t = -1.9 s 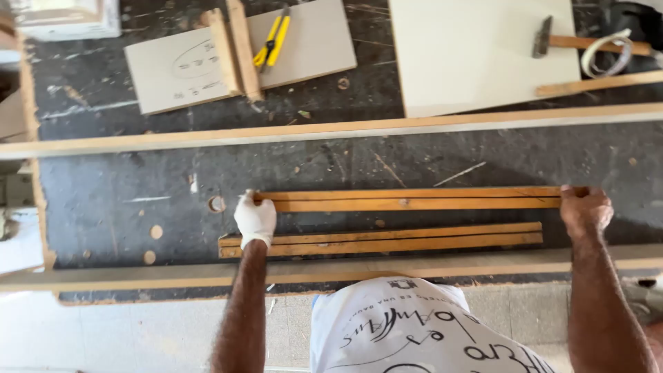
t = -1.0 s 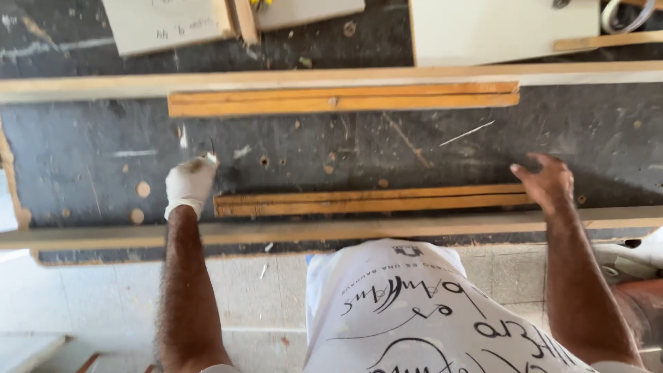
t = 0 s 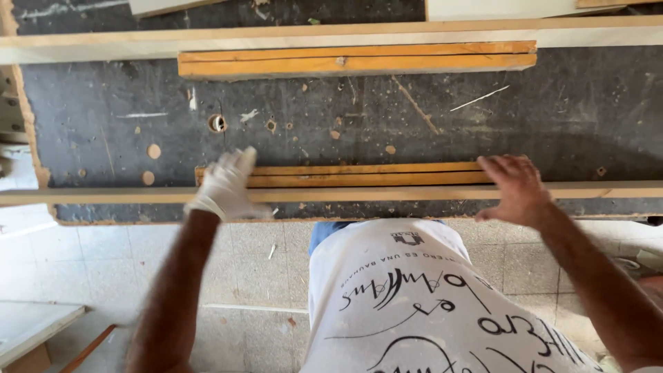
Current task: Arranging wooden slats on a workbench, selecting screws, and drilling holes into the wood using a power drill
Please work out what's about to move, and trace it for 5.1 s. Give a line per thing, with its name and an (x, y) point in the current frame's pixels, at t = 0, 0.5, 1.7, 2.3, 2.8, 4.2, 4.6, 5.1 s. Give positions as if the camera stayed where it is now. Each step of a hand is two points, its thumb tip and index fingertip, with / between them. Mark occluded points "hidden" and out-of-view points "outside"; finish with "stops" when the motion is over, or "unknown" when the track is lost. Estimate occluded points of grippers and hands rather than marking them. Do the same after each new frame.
orange grooved wooden slat with a worn face: (352, 175) (353, 180) (356, 190) (359, 184) (351, 180) stops
long pale laminated board: (357, 193) (358, 198) (358, 212) (352, 211) (344, 210) stops
left hand: (272, 218)/(252, 148) (263, 207)/(263, 169) (272, 220)/(266, 176) (270, 205)/(264, 172) stops
right hand: (472, 222)/(480, 156) (482, 203)/(478, 166) (486, 208)/(479, 174) (481, 210)/(482, 167) (479, 208)/(479, 171) stops

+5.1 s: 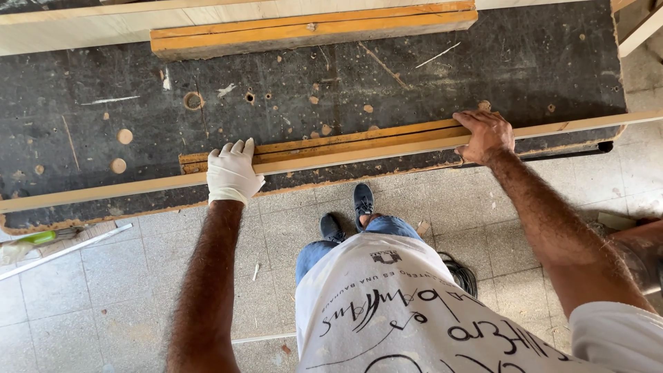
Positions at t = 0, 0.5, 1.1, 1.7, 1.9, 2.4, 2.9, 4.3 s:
long pale laminated board: (337, 157) (339, 142) (360, 91) (345, 97) (342, 96) (342, 94) (343, 93) (351, 138)
left hand: (263, 177)/(250, 141) (259, 162)/(253, 138) (242, 118)/(237, 97) (203, 169)/(177, 104) (193, 156)/(184, 104) (188, 153)/(178, 104) (193, 156)/(180, 108) (208, 179)/(174, 158)
right hand: (457, 149)/(454, 116) (461, 143)/(452, 110) (461, 113)/(454, 81) (477, 130)/(467, 74) (478, 127)/(463, 71) (480, 126)/(467, 78) (484, 125)/(466, 69) (475, 150)/(484, 112)

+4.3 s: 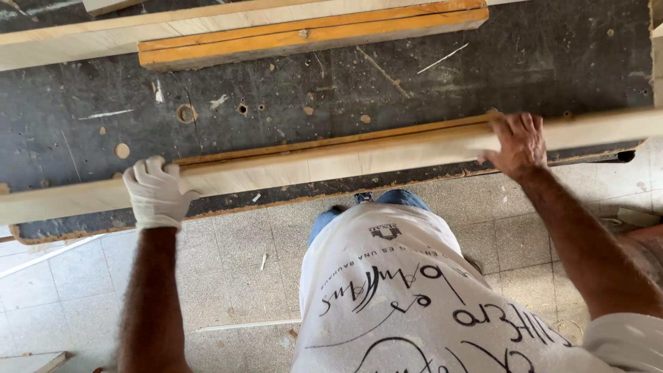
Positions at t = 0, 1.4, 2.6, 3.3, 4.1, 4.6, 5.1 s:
orange grooved wooden slat with a worn face: (326, 143) (291, 146) (130, 230) (122, 247) (150, 184) (148, 181) (147, 174)
long pale laminated board: (337, 164) (319, 186) stops
left hand: (202, 191)/(167, 171) (191, 217)/(169, 207) (109, 224)/(140, 181) (114, 227)/(123, 200) (147, 186)/(165, 154) (143, 182)/(156, 154) (143, 187)/(160, 142)
right hand: (479, 159)/(490, 119) (428, 134)/(424, 114) (278, 318)/(199, 232) (269, 363)/(178, 269) (266, 274)/(230, 188) (265, 269)/(229, 184) (251, 272)/(206, 158)

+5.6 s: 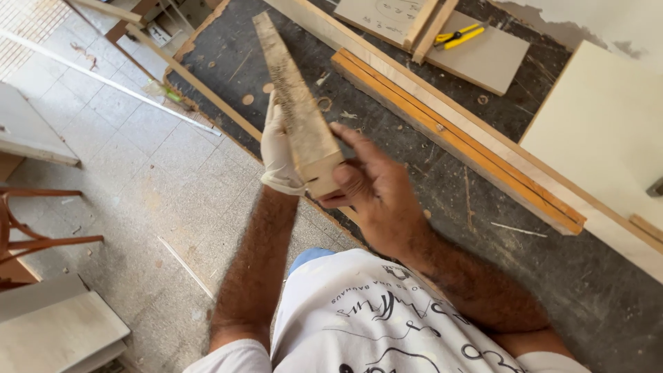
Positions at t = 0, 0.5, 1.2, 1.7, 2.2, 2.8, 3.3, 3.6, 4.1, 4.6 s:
orange grooved wooden slat: (451, 138) (451, 138) (451, 138) (451, 138) (451, 138) (451, 138) (451, 138) (451, 138) (441, 130) (384, 110)
orange grooved wooden slat with a worn face: (295, 104) (301, 95) (357, 138) (377, 191) (375, 209) (379, 214) (376, 210) (375, 208) (374, 208) (389, 211)
long pale laminated board: (347, 210) (347, 210) (347, 210) (347, 210) (347, 210) (377, 211) (384, 204) (392, 206) (408, 208) (395, 71)
left hand: (285, 101)/(279, 83) (287, 89)/(291, 79) (316, 145)/(316, 127) (345, 224)/(368, 158) (341, 215)/(364, 168) (339, 212)/(361, 176) (338, 213)/(360, 180) (339, 213)/(360, 179) (339, 211)/(359, 178) (381, 132)/(374, 131)
right hand: (336, 170)/(330, 131) (354, 150)/(341, 114) (448, 252)/(451, 207) (456, 270)/(462, 246) (434, 257)/(430, 241) (405, 271)/(419, 231) (403, 267)/(419, 228) (404, 253)/(423, 218) (536, 220)/(590, 219) (468, 202)/(489, 198)

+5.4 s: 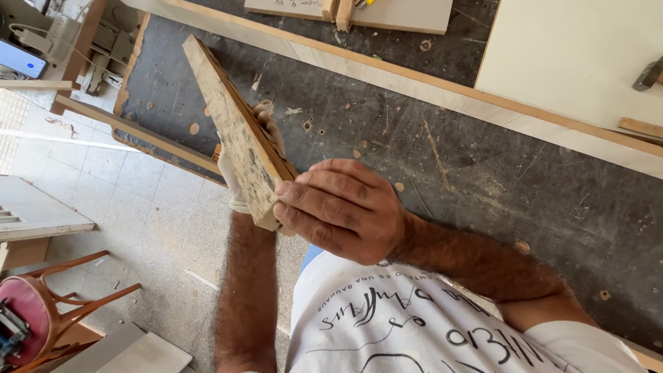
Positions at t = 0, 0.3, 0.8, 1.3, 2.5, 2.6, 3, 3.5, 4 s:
orange grooved wooden slat: (236, 126) (234, 123) (234, 121) (244, 116) (354, 89) (351, 83) stops
left hand: (229, 128)/(250, 109) (219, 118)/(241, 97) (202, 110)/(251, 100) (214, 88)/(263, 76) (301, 157)/(308, 156) (301, 162)/(308, 161) (308, 175)/(312, 173) (298, 188)/(299, 181) (307, 196)/(290, 166)
right hand: (288, 223)/(279, 211) (287, 200)/(285, 194) (294, 201)/(271, 190) (280, 191)/(279, 185) (493, 145)/(518, 132) (463, 144)/(481, 126) (421, 139)/(448, 73) (435, 129)/(458, 80) (418, 149)/(444, 108)

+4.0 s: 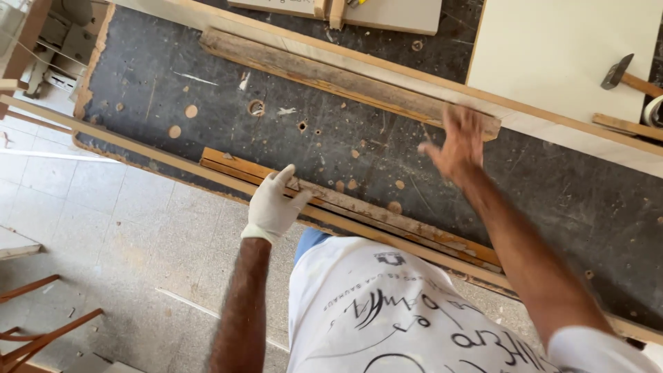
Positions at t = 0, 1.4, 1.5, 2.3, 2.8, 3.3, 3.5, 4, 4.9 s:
orange grooved wooden slat: (347, 83) (347, 83) (347, 83) (347, 83) (347, 83) (347, 83) (347, 83) (347, 83) (475, 120)
orange grooved wooden slat with a worn face: (348, 207) (344, 200) (345, 200) (344, 202) (347, 203) (346, 203) (347, 201) (351, 202) (377, 212)
long pale laminated board: (347, 226) (339, 213) (342, 213) (343, 217) (343, 216) (343, 216) (343, 215) (346, 219) (374, 230)
left hand: (313, 198)/(292, 168) (295, 206)/(294, 164) (294, 206)/(294, 165) (292, 207)/(294, 166) (294, 208)/(297, 166) (294, 206)/(295, 167) (294, 208)/(295, 167) (272, 88)/(263, 76) (357, 106)/(345, 88)
right hand: (419, 146)/(444, 105) (387, 244)/(391, 203) (386, 243)/(390, 202) (388, 244)/(395, 206) (386, 244)/(395, 206) (387, 245)/(393, 204) (386, 243)/(393, 202) (383, 243)/(391, 197) (390, 244)/(400, 203)

